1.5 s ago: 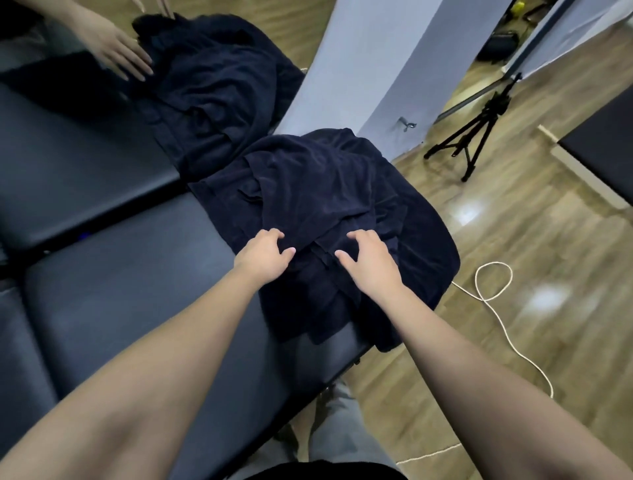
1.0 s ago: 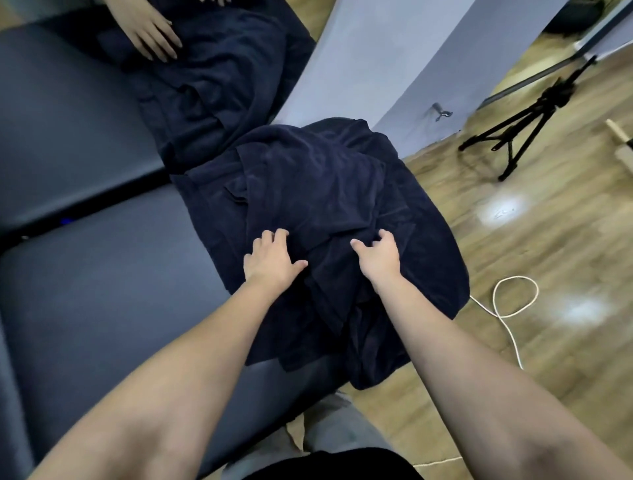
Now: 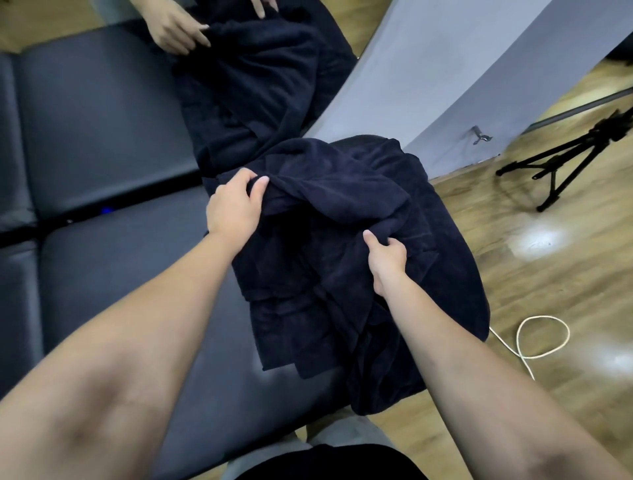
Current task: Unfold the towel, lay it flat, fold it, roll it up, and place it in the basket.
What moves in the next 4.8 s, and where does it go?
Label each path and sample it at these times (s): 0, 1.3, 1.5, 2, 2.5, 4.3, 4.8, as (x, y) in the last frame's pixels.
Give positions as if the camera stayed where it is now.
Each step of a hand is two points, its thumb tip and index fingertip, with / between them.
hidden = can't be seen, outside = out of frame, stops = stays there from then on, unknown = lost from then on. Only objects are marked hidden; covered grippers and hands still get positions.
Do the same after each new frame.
navy blue towel: (315, 242) (229, 172) (200, 160) (69, 140) outside outside (56, 420)
left hand: (262, 176)/(257, 184) outside outside unknown
right hand: (368, 229)/(385, 235) (303, 185)/(312, 196) (288, 172)/(300, 190) (248, 157)/(260, 181) (174, 173)/(191, 192) outside (143, 363)/(154, 378)

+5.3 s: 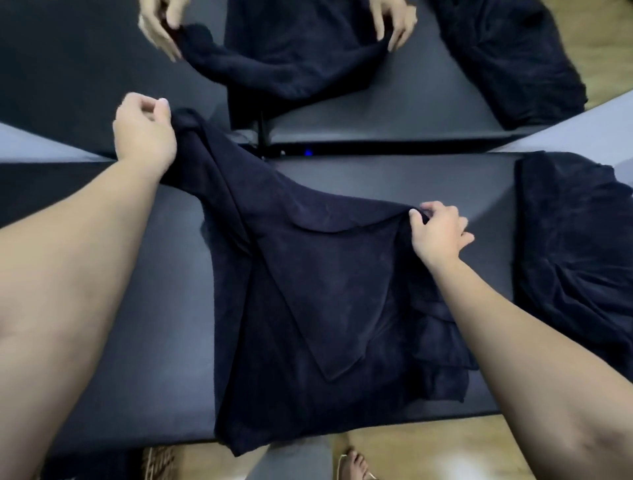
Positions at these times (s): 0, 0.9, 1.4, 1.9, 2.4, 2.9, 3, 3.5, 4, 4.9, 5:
navy blue towel: (316, 292) (328, 292) (327, 296) (350, 258) (345, 261) (337, 262) (336, 255) (339, 245) (346, 242) (345, 295) (339, 294)
left hand: (163, 102)/(166, 114) (287, 268)/(262, 261) (306, 229)/(308, 232) (362, 125)/(366, 137) (387, 185)/(392, 188) (422, 209)/(412, 207) (436, 208)/(423, 216) (458, 207)/(450, 192) (454, 225)/(449, 201) (302, 391)/(286, 359) (259, 397)/(231, 376)
right hand: (413, 212)/(421, 211) (342, 357)/(333, 326) (375, 261)/(379, 259) (454, 148)/(463, 170) (433, 187)/(429, 202) (429, 233)/(444, 250) (441, 229)/(451, 245) (475, 216)/(481, 225) (482, 234)/(487, 242) (438, 372)/(443, 374) (440, 374)/(457, 379)

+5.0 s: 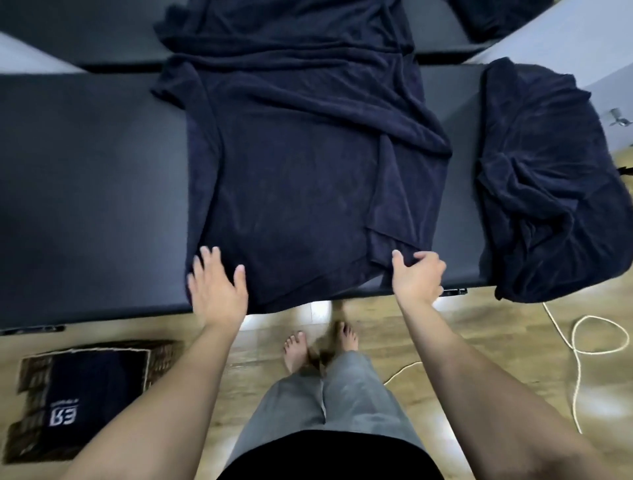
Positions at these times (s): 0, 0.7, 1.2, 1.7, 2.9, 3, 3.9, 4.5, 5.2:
navy blue towel: (307, 178) (306, 189) (307, 187) (321, 189) (334, 192) (335, 193) (342, 196) (336, 203) (287, 216)
left hand: (235, 271)/(210, 255) (169, 295)/(147, 300) (395, 275)/(375, 255) (406, 237)/(399, 254) (461, 284)/(466, 273) (464, 289)/(466, 284) (392, 296)/(385, 269) (220, 324)/(205, 319) (129, 285)/(150, 295)
right hand: (401, 252)/(417, 258) (420, 279)/(426, 285) (432, 251)/(435, 265) (425, 282)/(425, 295) (496, 265)/(473, 264) (490, 262)/(474, 268) (520, 275)/(526, 273) (278, 318)/(276, 302) (155, 326)/(156, 290)

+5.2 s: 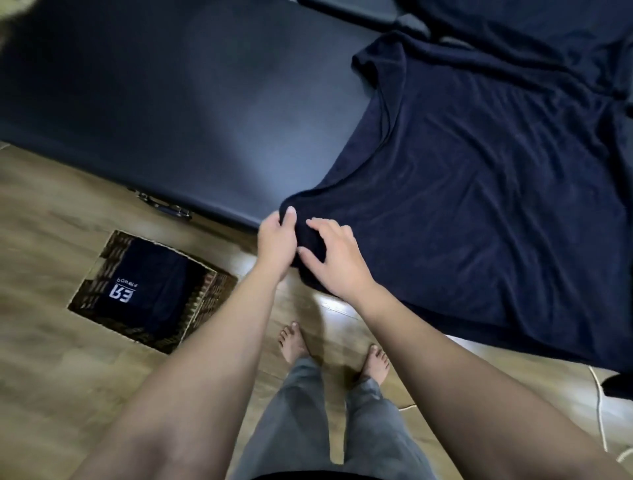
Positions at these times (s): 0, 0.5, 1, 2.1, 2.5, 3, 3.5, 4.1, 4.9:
navy blue towel: (485, 203) (451, 188) (450, 184) (449, 167) (456, 156) (450, 147) (418, 120) (408, 140) (468, 127)
left hand: (291, 203)/(297, 221) (259, 197)/(275, 207) (262, 194)/(260, 209) (308, 129)/(309, 134) (343, 65)/(329, 72) (334, 31)/(332, 33) outside (470, 98)/(473, 82) (579, 124)/(581, 99)
right hand: (299, 250)/(308, 218) (278, 206)/(276, 199) (242, 229)/(247, 214) (340, 135)/(344, 129) (352, 93)/(357, 90) (355, 60)/(352, 54) (353, 57)/(350, 50) (493, 96)/(499, 96) (622, 98)/(627, 99)

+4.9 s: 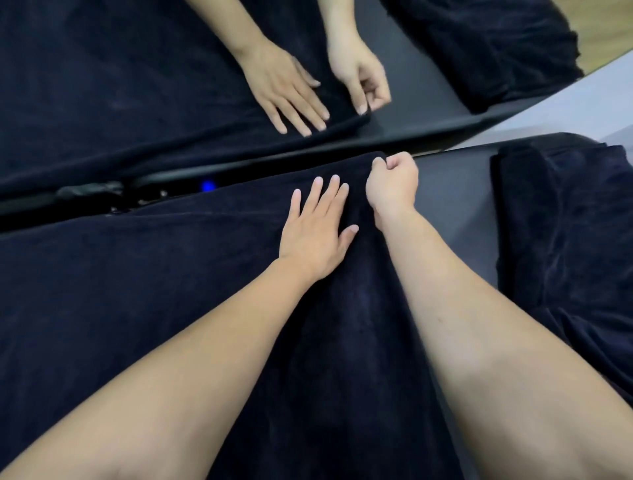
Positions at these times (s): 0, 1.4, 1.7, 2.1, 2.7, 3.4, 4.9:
navy blue towel: (203, 332) (221, 347) (206, 344) (190, 342) (192, 346) (168, 345) (184, 358)
left hand: (352, 222)/(338, 183) outside outside (84, 231)/(80, 209) (133, 251)/(125, 224) (261, 252)/(249, 213) (296, 466)/(288, 401)
right hand: (381, 164)/(383, 169) (91, 240)/(105, 219) (138, 225)/(145, 212) (203, 198)/(204, 185) (271, 207)/(290, 187) (307, 211)/(315, 183) (341, 473)/(358, 425)

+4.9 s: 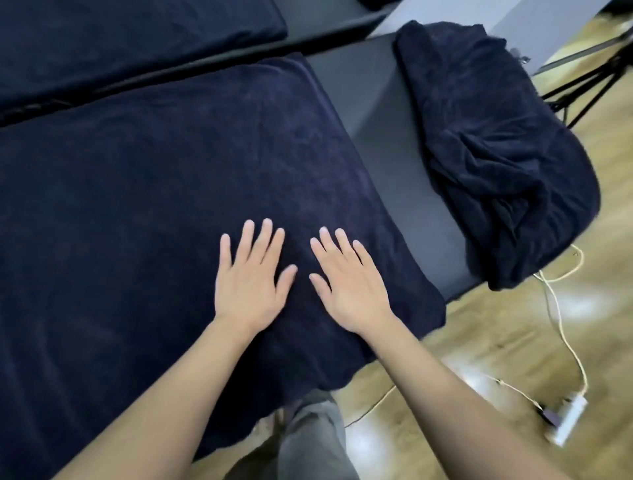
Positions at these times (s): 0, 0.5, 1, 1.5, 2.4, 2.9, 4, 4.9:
navy blue towel: (168, 238) (168, 238) (168, 238) (185, 269) (182, 277) (186, 257) (173, 267) (157, 265)
left hand: (288, 264)/(271, 230) (330, 307)/(316, 271) (372, 372)/(350, 332) (447, 367)/(419, 334) (403, 330)/(404, 292) (423, 347)/(435, 353) (382, 408)/(386, 393) (386, 453)/(392, 403)
right hand: (324, 270)/(330, 238) (399, 283)/(408, 256) (396, 311)/(423, 287) (427, 319)/(430, 321) (427, 255)/(412, 270) (399, 293)/(384, 279) (374, 206)/(364, 201) (327, 123)/(322, 127)

